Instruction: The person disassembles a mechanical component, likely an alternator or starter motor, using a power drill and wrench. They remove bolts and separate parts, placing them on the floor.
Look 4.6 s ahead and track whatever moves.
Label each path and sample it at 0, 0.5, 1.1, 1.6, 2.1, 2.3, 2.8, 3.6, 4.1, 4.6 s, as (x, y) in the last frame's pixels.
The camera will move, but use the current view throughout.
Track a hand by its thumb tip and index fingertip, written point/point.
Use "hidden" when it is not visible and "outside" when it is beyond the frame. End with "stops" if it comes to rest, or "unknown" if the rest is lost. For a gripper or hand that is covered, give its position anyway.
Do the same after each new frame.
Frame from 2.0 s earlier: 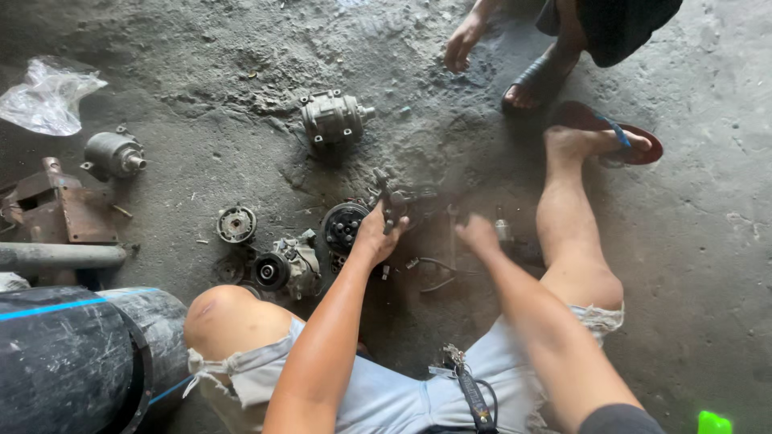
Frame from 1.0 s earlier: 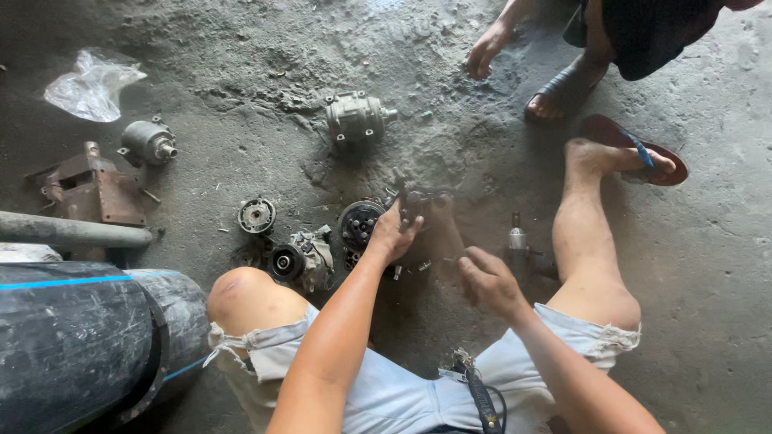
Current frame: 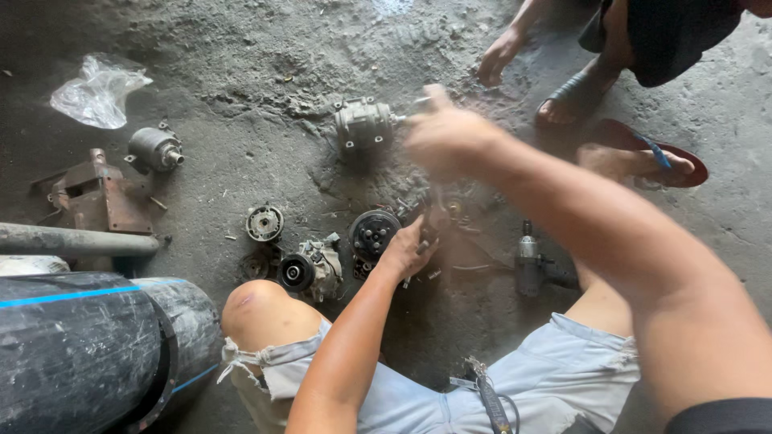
silver combination wrench: (433, 169) (404, 261) (423, 263) (490, 195) (538, 197) (538, 201) (488, 249) (446, 305) stops
metal pulley puller: (423, 222) (421, 212) (412, 215) (432, 204) (510, 158) (519, 154) (509, 173) stops
dark snap ring pliers: (468, 263) (468, 263) (468, 263) (468, 263) (468, 263) (468, 263) (468, 263) (467, 256) (482, 168) (449, 158)
left hand: (434, 243)/(433, 213) (434, 231)/(434, 215) (428, 229)/(428, 210) (443, 220)/(438, 204) (502, 171)/(498, 156) (516, 156)/(518, 112) (428, 259)/(425, 199) (427, 254)/(411, 196) (434, 254)/(414, 192) (440, 257)/(412, 199)
right hand: (443, 170)/(446, 164) (392, 348)/(406, 332) (436, 287)/(454, 258) (511, 209)/(506, 204) (525, 198)/(529, 204) (525, 201)/(529, 208) (481, 239)/(473, 245) (468, 237)/(468, 237) (549, 163)/(523, 194) (499, 157)/(476, 157)

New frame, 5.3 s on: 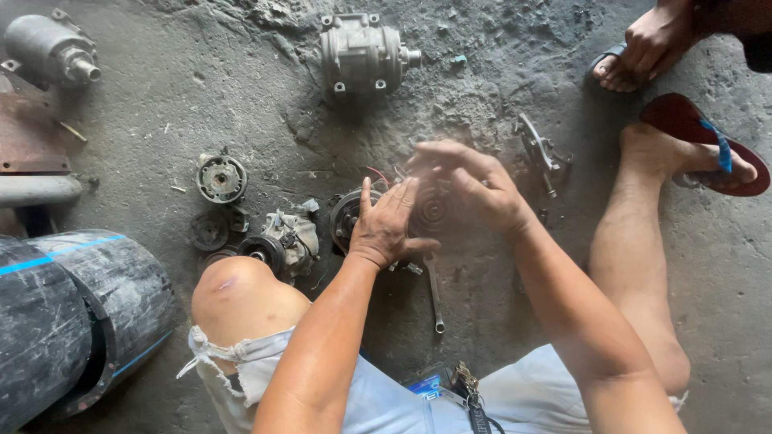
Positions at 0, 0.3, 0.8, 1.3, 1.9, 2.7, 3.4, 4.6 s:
metal pulley puller: (538, 153) (538, 153) (538, 153) (538, 153) (538, 153) (538, 153) (538, 153) (473, 256)
dark snap ring pliers: (444, 169) hidden hidden hidden (447, 194) (524, 211) (458, 279) (458, 279)
left hand: (437, 249)/(413, 177) (437, 249)/(410, 184) (437, 249)/(416, 179) (436, 245)/(419, 178) (435, 249)/(415, 175) (434, 244)/(414, 172) (426, 247)/(402, 173) (482, 267)/(483, 252)
right hand: (454, 176)/(422, 149) (433, 193)/(399, 173) (444, 207)/(417, 189) (440, 260)/(411, 231) (450, 212)/(426, 204) (573, 201)/(540, 195) (535, 180)/(567, 167) (545, 246)/(534, 214)

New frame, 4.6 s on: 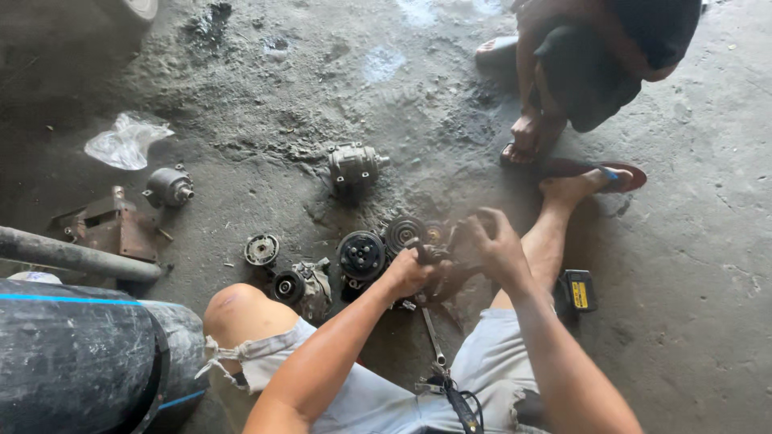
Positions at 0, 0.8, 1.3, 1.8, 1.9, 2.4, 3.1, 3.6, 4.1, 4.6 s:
metal pulley puller: (434, 252) (430, 232) (417, 218) (413, 219) (411, 219) (407, 225) (408, 225) (403, 223) (397, 233) (404, 226)
compressor with black clutch plate: (361, 257) (361, 257) (361, 257) (361, 257) (361, 257) (359, 251) (325, 239) stops
left hand: (448, 268)/(448, 261) (426, 262)/(435, 244) (403, 244)/(413, 191) (400, 245)/(407, 196) (397, 249)/(405, 194) (380, 272)/(358, 231) (403, 249)/(385, 221) (396, 257)/(389, 227) (395, 256)/(391, 243) (397, 256)/(393, 242)
right hand: (469, 224)/(466, 216) (438, 246)/(425, 236) (415, 228)/(402, 214) (414, 225)/(403, 217) (411, 226)/(403, 218) (417, 227)/(406, 215) (411, 228)/(406, 203) (415, 223)/(414, 200) (404, 235)/(415, 230) (412, 223)/(429, 218)

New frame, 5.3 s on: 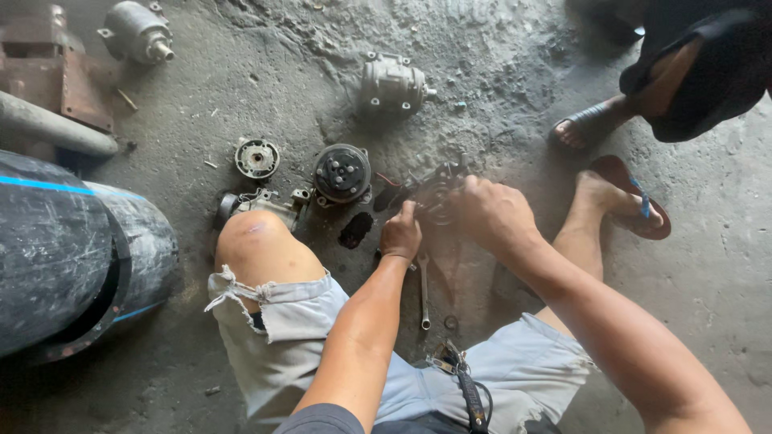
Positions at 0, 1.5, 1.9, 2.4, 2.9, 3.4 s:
silver combination wrench: (425, 292) (425, 292) (425, 292) (422, 292) (429, 282) (545, 214)
metal pulley puller: (439, 189) (429, 200) (428, 199) (419, 197) (416, 196) (433, 192)
left hand: (416, 212)/(415, 196) (437, 160)/(444, 155) (439, 159)/(446, 157) (438, 161)/(444, 156) (432, 167)/(432, 157) (430, 226)/(432, 164)
right hand: (456, 203)/(467, 196) (456, 215)/(456, 211) (456, 210)/(460, 201) (412, 297)/(428, 291) (424, 290)/(427, 285) (567, 226)/(559, 219)

